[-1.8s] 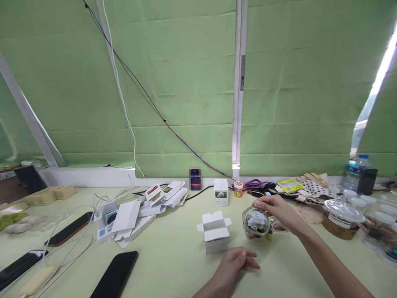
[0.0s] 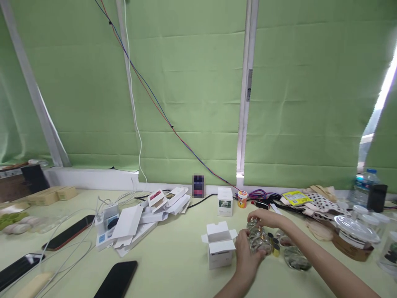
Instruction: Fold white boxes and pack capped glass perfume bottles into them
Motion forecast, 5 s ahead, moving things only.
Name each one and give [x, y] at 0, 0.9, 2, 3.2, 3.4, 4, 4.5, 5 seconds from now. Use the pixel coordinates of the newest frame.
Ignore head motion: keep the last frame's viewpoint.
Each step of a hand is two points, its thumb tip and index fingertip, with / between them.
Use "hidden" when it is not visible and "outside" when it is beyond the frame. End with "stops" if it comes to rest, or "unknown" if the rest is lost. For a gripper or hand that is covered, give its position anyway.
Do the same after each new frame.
round glass perfume bottle: [254, 227] [282, 231] [273, 273] [262, 283] [262, 283] [264, 284] [263, 289] outside
silver perfume cap: hidden [285, 213] [277, 263] [288, 268] [295, 274] [317, 295] stops
left hand: [263, 254]/[253, 236] [257, 242]/[251, 226] [274, 284]/[274, 259] [260, 293]/[260, 280] [261, 292]/[261, 279] [261, 292]/[264, 277] [262, 287]/[266, 274] [268, 293]/[269, 279]
right hand: [250, 224]/[247, 220] [286, 219]/[278, 211] [284, 274]/[268, 258] [290, 262]/[282, 260] outside/[285, 283] outside/[290, 292] [316, 297]/[308, 279] [291, 293]/outside

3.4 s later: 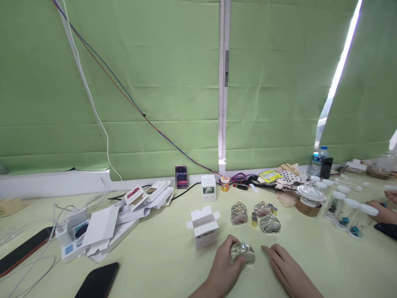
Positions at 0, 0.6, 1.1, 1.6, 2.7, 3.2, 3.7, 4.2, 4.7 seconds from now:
round glass perfume bottle: [243, 253] [244, 254] [243, 259] [246, 269] [241, 266] [241, 268] [241, 270] [242, 269] [241, 265]
silver perfume cap: [268, 240] [284, 252] stops
left hand: [241, 261]/[242, 251] [241, 261]/[244, 249] [242, 257]/[245, 246] [247, 261]/[248, 249] [246, 253]/[244, 250] [247, 256]/[244, 252] [246, 258]/[244, 253] [247, 264]/[246, 259] [246, 260]/[245, 254]
right hand: [272, 260]/[261, 249] [273, 260]/[265, 254] [283, 254]/[277, 241] [265, 255]/[265, 261] [247, 239]/[245, 241] [246, 244]/[245, 246] [247, 251]/[247, 251] [245, 246]/[250, 261] [251, 238]/[245, 253]

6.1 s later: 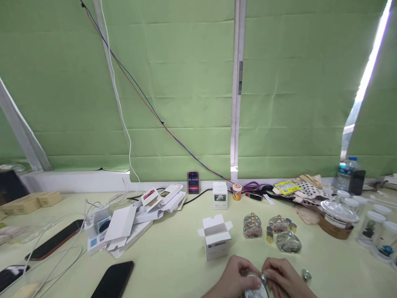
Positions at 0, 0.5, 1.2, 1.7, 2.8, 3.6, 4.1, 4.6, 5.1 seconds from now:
round glass perfume bottle: [256, 290] [255, 288] [255, 291] [255, 291] [256, 290] [254, 288] [257, 292] [256, 278] [263, 292]
silver perfume cap: [306, 276] [306, 276] [306, 276] [306, 276] [306, 276] [306, 276] [306, 276] [306, 275] [273, 256]
left hand: [264, 288]/[263, 280] [263, 284]/[262, 276] [264, 288]/[263, 279] [264, 289]/[262, 280] [264, 287]/[263, 279] [261, 281]/[260, 274] [264, 285]/[262, 276] [262, 276]/[257, 258] [268, 287]/[264, 268]
right hand: [262, 268]/[266, 282] [267, 260]/[261, 274] [265, 264]/[273, 289] [263, 267]/[267, 284] [264, 264]/[268, 287] [266, 262]/[258, 265] [264, 265]/[264, 282] [303, 276]/[295, 262] [275, 252]/[271, 249]

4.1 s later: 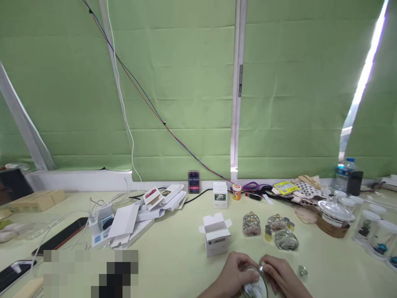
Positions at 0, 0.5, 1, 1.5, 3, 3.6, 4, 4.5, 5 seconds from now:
round glass perfume bottle: [254, 285] [254, 272] [260, 285] [257, 281] [257, 242] [217, 226] [214, 229] [214, 233] [213, 234]
silver perfume cap: [302, 271] [301, 269] [270, 251] [261, 253] [263, 234] [219, 216] [216, 226] [217, 230] [217, 230]
left hand: [261, 278]/[259, 271] [259, 270]/[255, 254] [265, 280]/[261, 263] [260, 273]/[257, 257] [212, 255]/[205, 239] [216, 243]/[210, 223] [216, 245]/[212, 228] stops
right hand: [261, 260]/[262, 276] [298, 271]/[291, 258] [272, 247]/[268, 245] [266, 261]/[259, 245] [260, 243]/[261, 224] [224, 227]/[217, 211] [221, 230]/[211, 222] [220, 234]/[212, 228] [219, 235]/[214, 238]

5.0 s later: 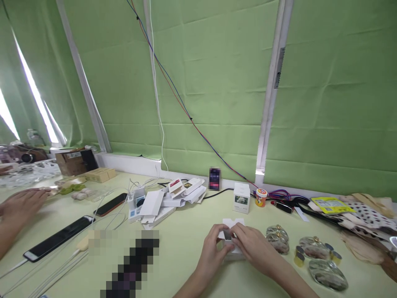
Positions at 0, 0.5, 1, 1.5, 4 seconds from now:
left hand: [232, 245]/[231, 230] [231, 243]/[220, 221] [231, 242]/[228, 233] [227, 240]/[232, 235] unknown
right hand: [237, 239]/[232, 240] [240, 229]/[238, 215] [242, 228]/[242, 233] [243, 231]/[242, 232] [241, 228]/[240, 224]

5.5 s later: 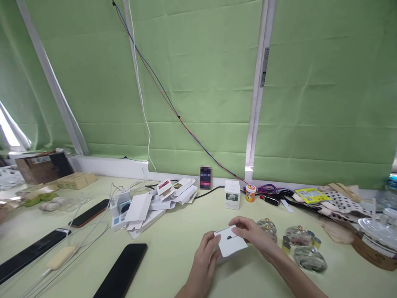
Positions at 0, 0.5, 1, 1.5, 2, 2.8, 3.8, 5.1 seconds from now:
white cardboard perfume box: [230, 244] [229, 243] [226, 241] [229, 244] [229, 245] [229, 245] [230, 244] [226, 228]
left hand: [215, 251]/[223, 240] [220, 255]/[226, 244] [221, 256]/[227, 250] [222, 260]/[227, 253] [223, 260]/[223, 247] [224, 259]/[221, 247] [222, 259]/[224, 243] [217, 242]/[221, 216]
right hand: [232, 229]/[232, 227] [240, 228]/[231, 220] [233, 230]/[227, 225] [234, 232]/[231, 233] [234, 229]/[230, 231] [235, 228]/[232, 235] [239, 231]/[226, 237] [231, 246]/[233, 225]

